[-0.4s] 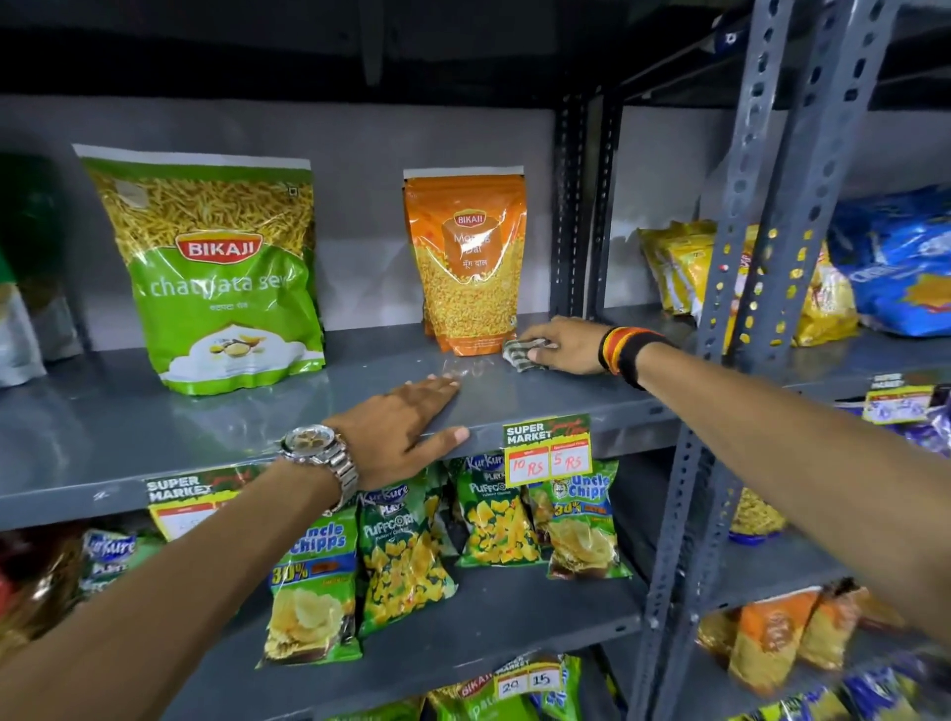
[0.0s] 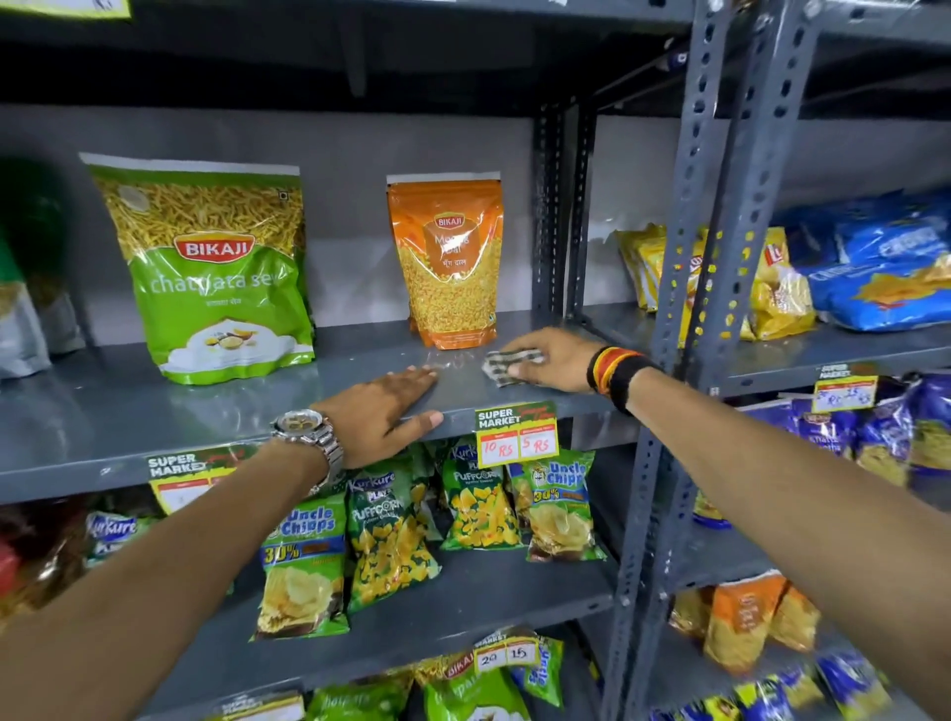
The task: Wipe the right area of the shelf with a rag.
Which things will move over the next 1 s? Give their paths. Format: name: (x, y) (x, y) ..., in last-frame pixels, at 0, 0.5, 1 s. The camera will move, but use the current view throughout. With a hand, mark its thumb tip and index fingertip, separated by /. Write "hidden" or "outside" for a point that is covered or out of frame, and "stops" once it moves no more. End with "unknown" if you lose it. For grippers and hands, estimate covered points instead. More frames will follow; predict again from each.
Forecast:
checkered grey and white rag: (505, 366) (497, 446) (489, 548)
left hand: (436, 413)/(436, 368) (440, 420)/(433, 377) (422, 589)/(418, 545)
right hand: (511, 372)/(504, 358) (515, 444)/(493, 429) (498, 546)/(478, 532)

